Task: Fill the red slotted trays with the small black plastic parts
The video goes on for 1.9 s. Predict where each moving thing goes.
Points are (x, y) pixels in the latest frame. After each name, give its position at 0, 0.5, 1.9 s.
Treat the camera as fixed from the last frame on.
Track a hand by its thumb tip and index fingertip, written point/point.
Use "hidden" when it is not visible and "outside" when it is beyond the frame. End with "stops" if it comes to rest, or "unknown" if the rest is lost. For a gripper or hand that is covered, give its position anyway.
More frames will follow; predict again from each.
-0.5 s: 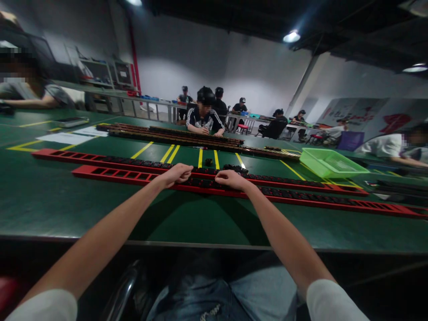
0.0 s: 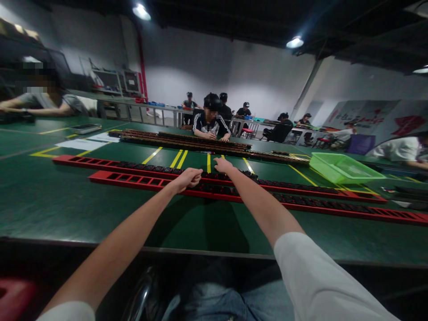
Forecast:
small black plastic part: (217, 162) (217, 165) (213, 183)
left hand: (206, 170)/(193, 177) (207, 172)/(206, 168) (181, 173)/(177, 177)
right hand: (216, 167)/(214, 161) (216, 168)/(215, 163) (211, 186)/(208, 177)

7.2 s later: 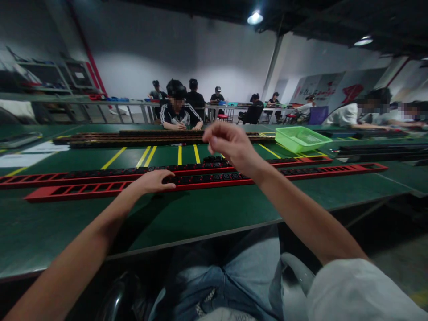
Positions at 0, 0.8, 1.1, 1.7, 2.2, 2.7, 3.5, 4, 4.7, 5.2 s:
long red slotted tray: (207, 181) (188, 185) (168, 189) (152, 191) (141, 192) (143, 192) stops
small black plastic part: hidden hidden hidden hidden (172, 185) (172, 179) (169, 184) (166, 184) (151, 169) (157, 179)
left hand: (175, 185)/(174, 176) (196, 187)/(188, 181) (185, 195)/(185, 184) (183, 194)/(181, 183) (176, 191)/(172, 183) (177, 185)/(176, 179) (168, 195)/(174, 180) (163, 194)/(175, 176) (157, 175)/(158, 167) (162, 186)/(163, 180)
right hand: (206, 146)/(201, 145) (241, 186)/(239, 178) (189, 195)/(193, 186) (248, 189)/(245, 179) (245, 187)/(243, 178) stops

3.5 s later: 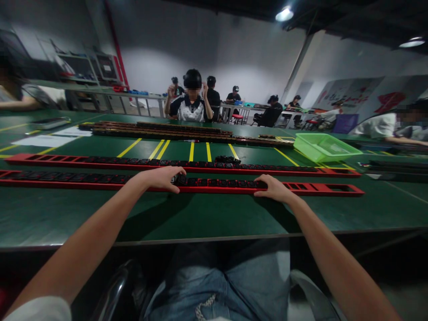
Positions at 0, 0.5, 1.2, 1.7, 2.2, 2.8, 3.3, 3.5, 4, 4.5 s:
small black plastic part: (179, 179) (176, 179) (163, 162) (168, 173) (170, 176) (171, 178) (170, 178) (172, 176) (171, 179) (180, 179)
left hand: (177, 190)/(185, 176) (172, 188)/(186, 173) (168, 169)/(170, 161) (173, 181)/(174, 174) unknown

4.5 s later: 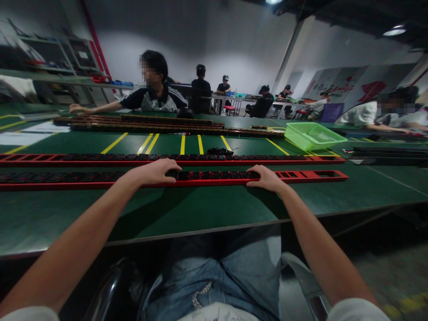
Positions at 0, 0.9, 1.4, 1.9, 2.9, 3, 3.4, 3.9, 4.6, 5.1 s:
long red slotted tray: (145, 180) (144, 181) (139, 178) (106, 176) (96, 176) stops
small black plastic part: hidden hidden hidden hidden hidden hidden hidden (231, 153) (229, 152) (237, 144)
left hand: (176, 180)/(182, 171) (175, 189)/(174, 178) (157, 185)/(161, 172) (150, 180)/(151, 171) (224, 176)/(217, 170) (224, 176)/(217, 169) (224, 176)/(218, 169) (224, 176)/(215, 170) stops
right hand: (247, 184)/(246, 173) (248, 184)/(247, 173) (236, 181)/(236, 171) (211, 181)/(213, 169) (230, 155)/(227, 155) (230, 155)/(228, 156) (230, 157)/(228, 155) (230, 155)/(229, 155) (226, 152)/(227, 151) (232, 144)/(234, 139)

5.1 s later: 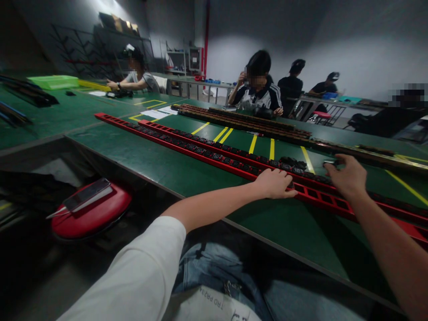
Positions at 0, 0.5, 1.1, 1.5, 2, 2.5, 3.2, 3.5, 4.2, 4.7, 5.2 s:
small black plastic part: (332, 164) (320, 178) (308, 186) (306, 187) (305, 187) (298, 187) (297, 188) (297, 188) (297, 188) hidden hidden
small black plastic part: hidden hidden hidden hidden hidden hidden hidden hidden hidden (300, 163) (328, 166)
right hand: (324, 163)/(329, 157) (317, 181)/(314, 170) (304, 191)/(297, 182) (302, 192)/(297, 182) (301, 192)/(296, 183) (305, 187)/(299, 183) (304, 188)/(300, 187) (303, 188)/(299, 187) (305, 185)/(300, 183) (297, 162)/(296, 162) (331, 171)/(321, 162)

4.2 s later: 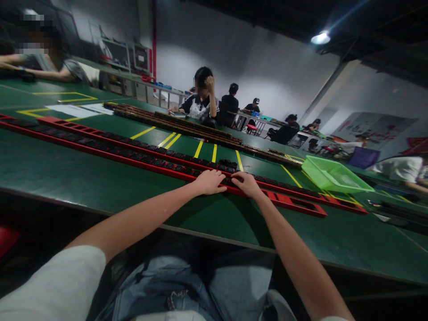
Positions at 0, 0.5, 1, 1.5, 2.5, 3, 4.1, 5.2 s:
small black plastic part: hidden (232, 162) (247, 163) (255, 177) (250, 177) (249, 180) (243, 183) (243, 183)
right hand: (233, 178)/(231, 178) (230, 161)/(230, 161) (249, 166)/(244, 160) (254, 179)/(250, 171) (244, 181)/(246, 175) (244, 180)/(243, 179) (238, 188)/(236, 180) (238, 188)/(236, 181)

